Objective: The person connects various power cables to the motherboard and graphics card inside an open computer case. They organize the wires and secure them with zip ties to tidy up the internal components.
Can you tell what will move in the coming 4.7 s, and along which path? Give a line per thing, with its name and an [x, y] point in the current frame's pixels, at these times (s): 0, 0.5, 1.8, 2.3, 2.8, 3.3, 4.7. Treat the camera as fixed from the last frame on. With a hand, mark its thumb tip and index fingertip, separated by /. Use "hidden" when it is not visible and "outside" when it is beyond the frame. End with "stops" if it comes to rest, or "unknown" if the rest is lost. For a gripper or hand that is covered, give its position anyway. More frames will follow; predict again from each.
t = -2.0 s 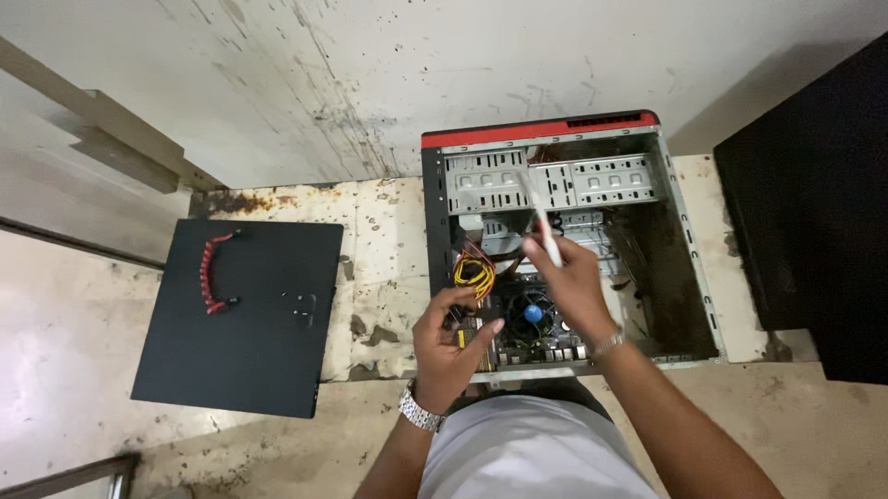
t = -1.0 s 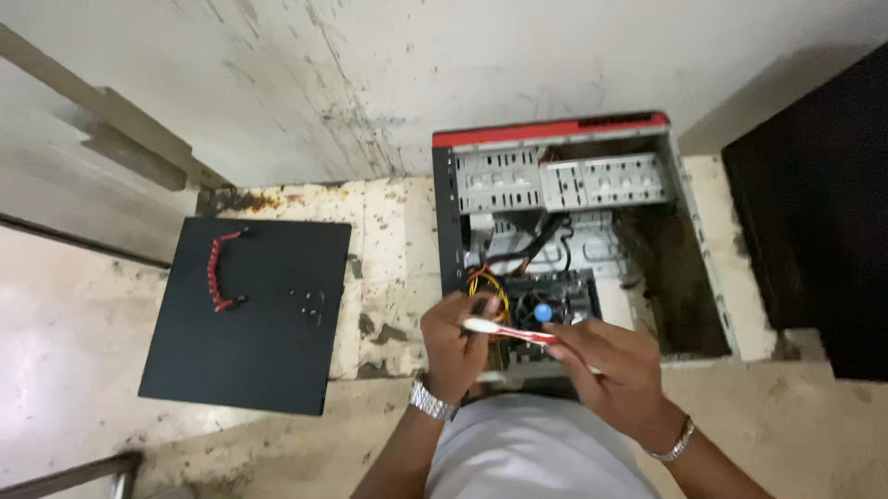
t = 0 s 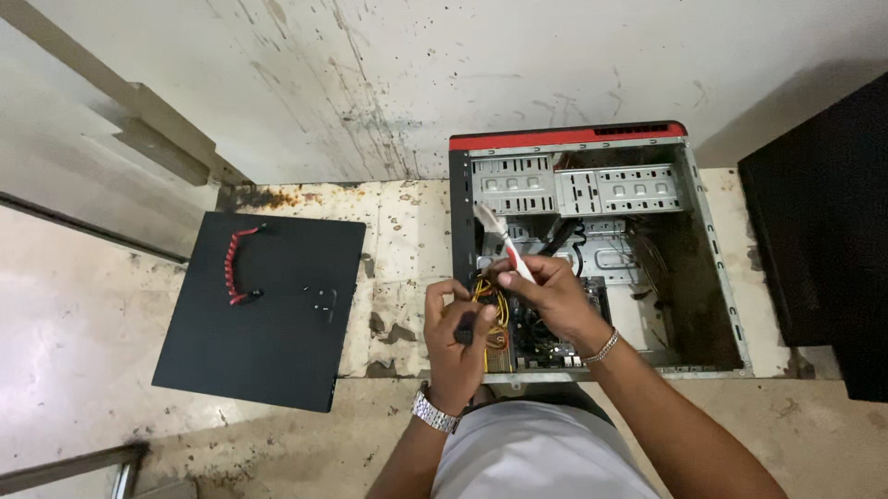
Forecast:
red and white toothbrush: [509, 248] [514, 268] [540, 304] [774, 260] [741, 237] [741, 237] hidden
bundle of yellow, red and black power cables: [490, 305] [495, 311] [454, 294] [466, 265] [519, 202] [539, 200] [565, 255]
left hand: [482, 299]/[487, 318] [490, 291]/[485, 275] [428, 281]/[419, 292] [439, 259]/[435, 275] [494, 219]/[458, 206] [513, 271]/[504, 244] [479, 376]/[480, 363]
right hand: [492, 273]/[490, 263] [533, 291]/[517, 272] [552, 308]/[546, 296] [774, 289]/[775, 270] [764, 247]/[764, 233] [544, 288]/[535, 268] [551, 317]/[544, 320]

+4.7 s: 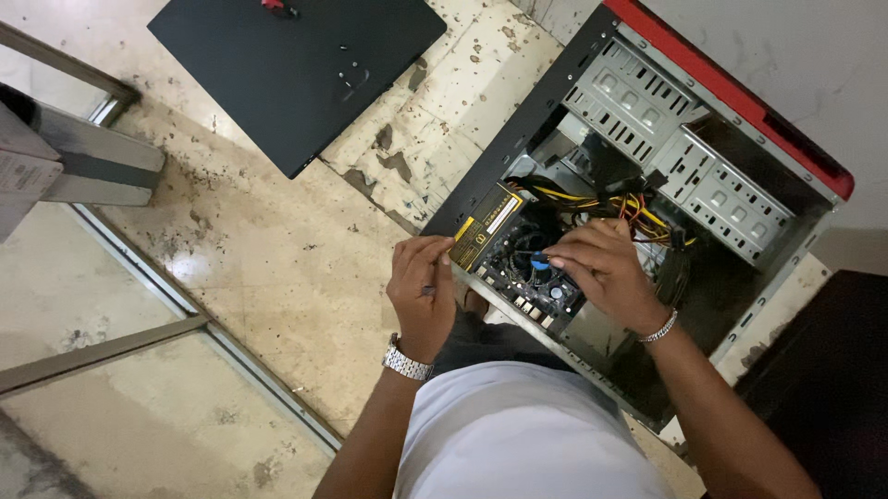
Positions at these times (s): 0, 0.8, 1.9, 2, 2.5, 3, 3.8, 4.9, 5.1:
bundle of yellow, red and black power cables: [622, 212] [589, 257] [592, 252] [589, 252] [587, 250] [588, 250] [590, 253] stops
right hand: [551, 256]/[542, 254] [502, 272]/[508, 278] [505, 254]/[493, 264] [501, 251]/[500, 270] [499, 256]/[504, 274] [496, 261]/[513, 272] [503, 271]/[518, 279] [494, 259]/[496, 267] [495, 262]/[497, 270]

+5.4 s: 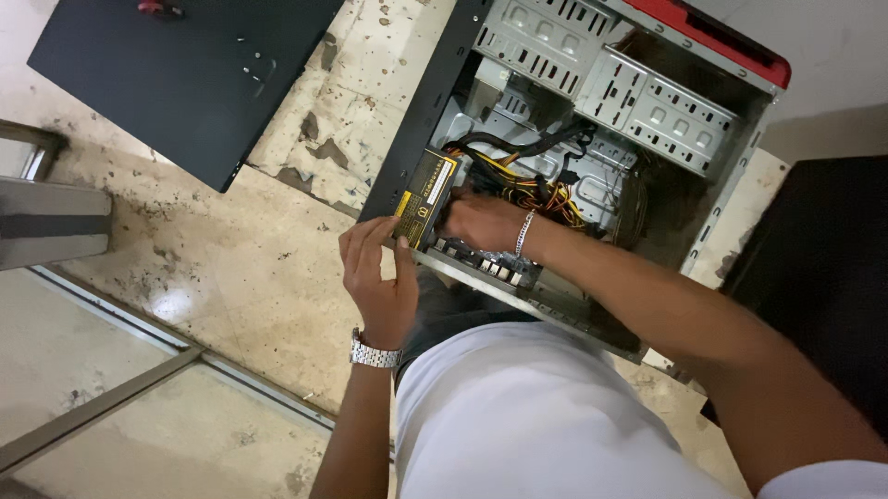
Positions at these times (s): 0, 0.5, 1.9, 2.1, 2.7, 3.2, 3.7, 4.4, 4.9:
bundle of yellow, red and black power cables: [547, 197] [550, 201] [561, 193] [561, 190] [549, 185] [561, 192] [540, 204] [548, 193] [572, 187]
left hand: [393, 236]/[397, 217] [400, 234]/[401, 215] [426, 251]/[420, 231] [473, 253]/[459, 234] [484, 232]/[475, 224] [361, 224]/[353, 209] [340, 255]/[342, 243] [508, 237]/[498, 223] [523, 196]/[519, 194]
right hand: [455, 236]/[466, 239] [441, 241]/[467, 247] [473, 227]/[468, 228] [490, 228]/[482, 227] [492, 228]/[484, 227] [459, 228]/[460, 227] [472, 235]/[473, 234] [566, 242]/[567, 228] [612, 202]/[607, 189]

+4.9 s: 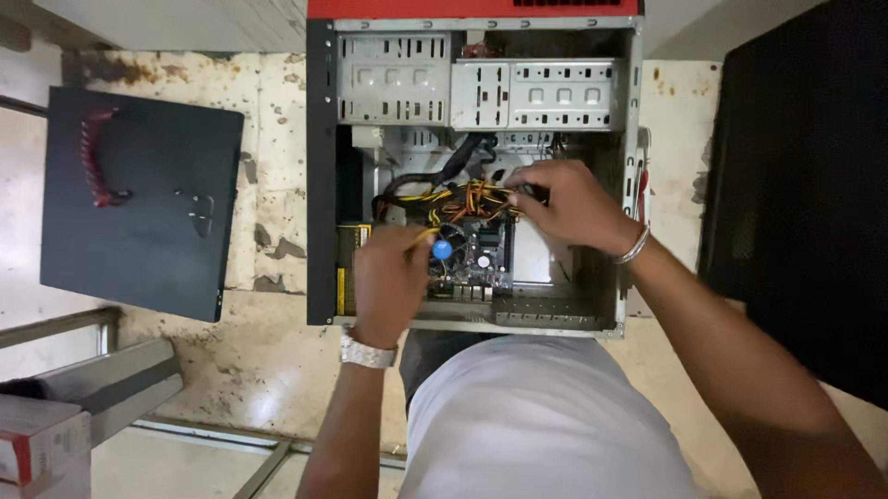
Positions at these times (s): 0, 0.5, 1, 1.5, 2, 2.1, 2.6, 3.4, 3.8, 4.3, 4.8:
bundle of yellow, red and black power cables: [470, 202] [428, 179] [349, 155] [362, 154] [355, 149] [353, 126] [392, 138] [397, 189] [432, 200] [460, 199] [466, 199]
left hand: [427, 232]/[426, 230] [374, 213]/[371, 209] [308, 202]/[308, 200] [316, 200]/[316, 198] [322, 203]/[322, 202] [324, 201]/[316, 200] [364, 230]/[376, 230] [359, 275]/[358, 261] [352, 309]/[349, 301] [366, 309]/[343, 301] [363, 309]/[336, 295]
right hand: [514, 199]/[506, 188] [425, 150]/[428, 145] [388, 109]/[351, 89] [399, 148]/[373, 94] [381, 112]/[358, 71] [383, 100]/[373, 14] [366, 246]/[334, 226] [382, 263]/[363, 260] [392, 270]/[382, 278] [417, 282]/[434, 273] [424, 269]/[443, 266]

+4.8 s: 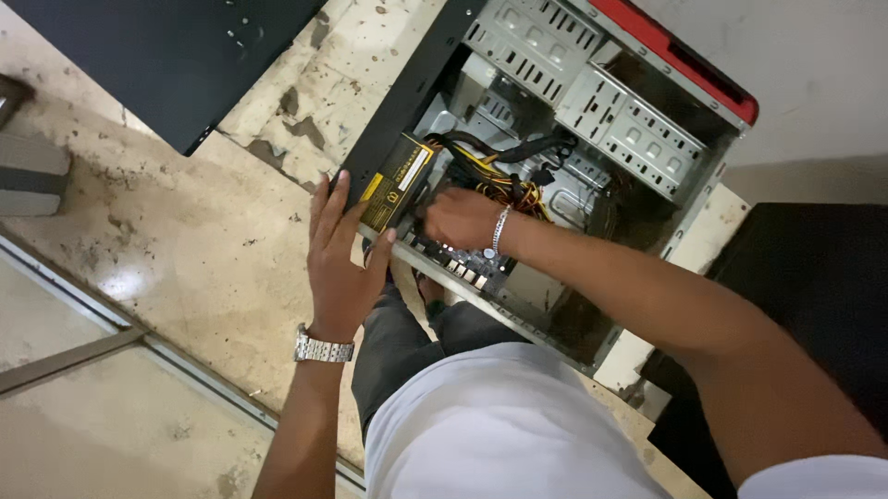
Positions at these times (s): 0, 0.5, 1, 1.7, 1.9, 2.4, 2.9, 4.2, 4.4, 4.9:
bundle of yellow, red and black power cables: [509, 191] [513, 193] [514, 198] [521, 209] [520, 200] [499, 179] [513, 161] [493, 138] [496, 142] [525, 127]
left hand: [389, 224]/[370, 196] [390, 225]/[374, 199] [394, 226]/[375, 202] [392, 225]/[374, 198] [397, 229]/[377, 199] [495, 204]/[492, 144] [480, 158]/[485, 127] [483, 152]/[496, 125] [479, 153]/[497, 117] [495, 159]/[502, 155]
right hand: [433, 231]/[451, 238] [423, 226]/[437, 232] [424, 222]/[438, 228] [430, 223]/[441, 235] [419, 226]/[433, 238] [516, 205]/[522, 179] [577, 195]/[587, 185] [498, 167]/[517, 155] [483, 176]/[503, 181] [499, 161]/[473, 92]

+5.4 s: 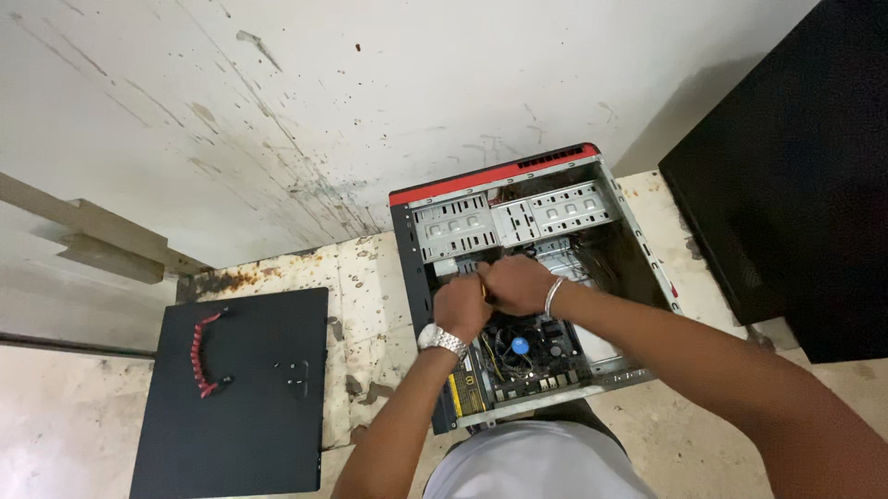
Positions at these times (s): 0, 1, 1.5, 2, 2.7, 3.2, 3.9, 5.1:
bundle of yellow, red and black power cables: [484, 288] [482, 277] [481, 267] [482, 263] [490, 280] [490, 280] [486, 278] [477, 285]
left hand: [484, 299]/[477, 299] [477, 298]/[466, 311] [476, 295]/[476, 304] [474, 292]/[477, 273] [474, 302]/[470, 305] [492, 302]/[467, 312] [487, 291]/[478, 301] [478, 340]/[471, 326]
right hand: [485, 300]/[488, 278] [506, 288]/[498, 261] [486, 306]/[481, 286] [475, 283]/[472, 269] [504, 344]/[508, 350] [501, 276]/[518, 246] [481, 279]/[473, 265] [566, 293]/[571, 298]

